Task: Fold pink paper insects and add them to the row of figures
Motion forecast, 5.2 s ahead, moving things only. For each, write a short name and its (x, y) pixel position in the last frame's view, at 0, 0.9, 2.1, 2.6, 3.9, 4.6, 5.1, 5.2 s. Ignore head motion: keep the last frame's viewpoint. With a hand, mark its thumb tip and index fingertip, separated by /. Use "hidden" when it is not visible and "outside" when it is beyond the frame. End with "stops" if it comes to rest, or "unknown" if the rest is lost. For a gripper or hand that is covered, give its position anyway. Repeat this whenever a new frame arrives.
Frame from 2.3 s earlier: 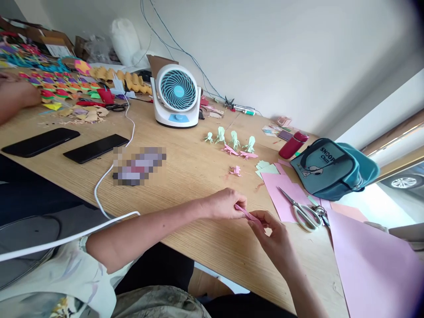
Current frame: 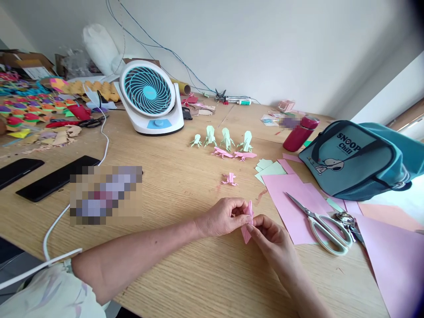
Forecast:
partly folded pink paper insect: (248, 223) (247, 221) (251, 223) (242, 205) (253, 230) (255, 229) (251, 230) (252, 230)
left hand: (255, 221)/(247, 222) (252, 216)/(246, 219) (256, 218)/(251, 221) (247, 202)/(242, 206) (260, 222)/(252, 222) (255, 210)/(256, 215) (254, 211)/(249, 215) (254, 209)/(248, 215)
right hand: (247, 223)/(248, 232) (249, 223)/(252, 239) (245, 228)/(253, 246) (246, 233)/(255, 251) (252, 226)/(252, 237) (254, 224)/(254, 237) (250, 225)/(253, 241) (249, 225)/(253, 242)

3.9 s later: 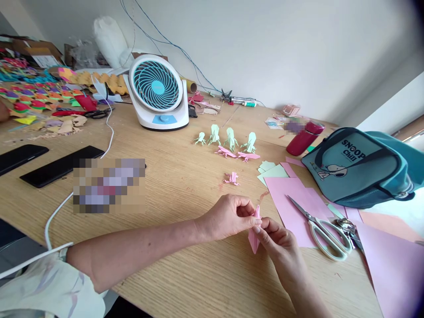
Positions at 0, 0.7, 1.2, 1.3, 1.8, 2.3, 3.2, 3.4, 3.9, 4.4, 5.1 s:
left hand: (263, 222)/(255, 221) (257, 209)/(258, 215) (257, 211)/(251, 215) (256, 208)/(251, 214) (260, 221)/(253, 220) (263, 222)/(250, 220) (267, 217)/(252, 210) (265, 227)/(254, 220) (265, 226)/(253, 223) (268, 223)/(251, 222) (266, 228)/(251, 225)

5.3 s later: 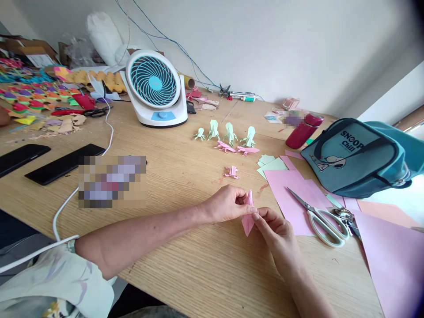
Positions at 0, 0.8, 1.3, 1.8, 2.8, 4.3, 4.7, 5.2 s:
partly folded pink paper insect: (249, 215) (254, 211) (251, 209) (253, 212) (252, 208) (249, 202) (251, 210) (253, 210)
left hand: (264, 216)/(247, 213) (266, 210)/(252, 211) (261, 208)/(249, 210) (266, 213)/(251, 212) (263, 209)/(250, 212) (261, 200)/(243, 202) (265, 209)/(248, 208) (266, 216)/(251, 212)
right hand: (253, 213)/(250, 221) (257, 211)/(255, 219) (252, 212)/(249, 220) (249, 213)/(249, 225) (242, 216)/(248, 225) (260, 210)/(257, 223) (256, 210)/(254, 216) (256, 209)/(255, 216)

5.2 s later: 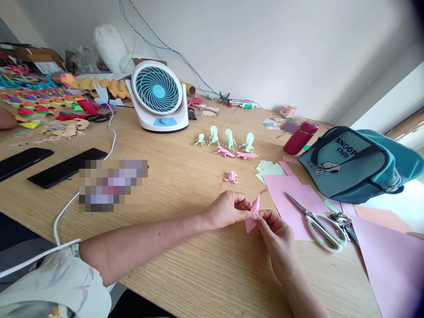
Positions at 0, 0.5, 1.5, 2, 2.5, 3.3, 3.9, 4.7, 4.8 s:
partly folded pink paper insect: (252, 215) (251, 213) (250, 222) (244, 227) (243, 232) (240, 234) stops
left hand: (265, 219)/(251, 216) (258, 213)/(252, 215) (252, 223)/(251, 219) (251, 228)/(249, 225) (239, 239)/(240, 242) (232, 245)/(241, 240) (228, 245)/(241, 238) stops
right hand: (255, 214)/(255, 220) (255, 216)/(253, 221) (263, 213)/(264, 216) (256, 219)/(258, 224) (247, 236)/(246, 236) (242, 232)/(244, 238) (248, 233)/(248, 240) stops

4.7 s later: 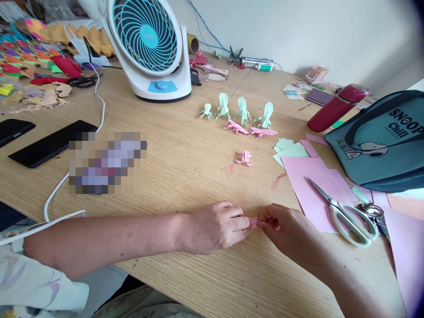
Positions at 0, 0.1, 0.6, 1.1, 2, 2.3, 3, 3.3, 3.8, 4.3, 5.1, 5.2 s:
left hand: (240, 237)/(250, 230) (240, 238)/(251, 229) (240, 235)/(250, 231) (241, 235)/(247, 230) (244, 237)/(255, 228) (245, 239)/(255, 230) (244, 233)/(258, 227) (244, 235)/(259, 229) (240, 235)/(265, 227) (242, 237)/(262, 230) (239, 236)/(263, 228) (241, 234)/(261, 226)
right hand: (263, 221)/(264, 230) (263, 220)/(263, 229) (259, 222)/(262, 230) (258, 224)/(258, 231) (266, 251)/(253, 238) (265, 251)/(252, 236) (271, 250)/(256, 238) (269, 252)/(257, 240) (271, 266)/(259, 244) (263, 258)/(255, 236) (273, 273)/(262, 252) (266, 268)/(256, 247)

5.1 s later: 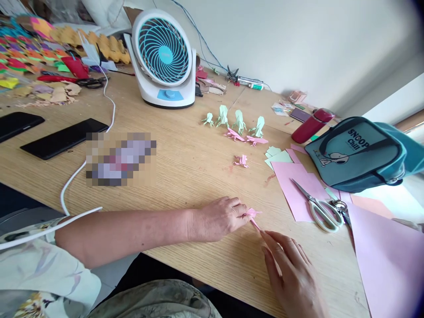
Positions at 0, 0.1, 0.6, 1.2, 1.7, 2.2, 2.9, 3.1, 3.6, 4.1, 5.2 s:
left hand: (239, 222)/(259, 215) (241, 220)/(256, 213) (245, 222)/(245, 219) (244, 212)/(255, 210) (251, 218)/(251, 217) (250, 216)/(253, 220) (249, 218)/(250, 220) (251, 218)/(251, 220) (252, 220)/(251, 219) (246, 228)/(254, 225) (235, 242)/(253, 221)
right hand: (267, 250)/(258, 233) (261, 246)/(253, 229) (251, 236)/(243, 217) (258, 235)/(247, 226) (263, 238)/(250, 227) (267, 242)/(251, 227) (267, 241)/(254, 222) (268, 241)/(254, 223) (269, 239)/(252, 226) (269, 240)/(252, 226) (263, 238)/(249, 223)

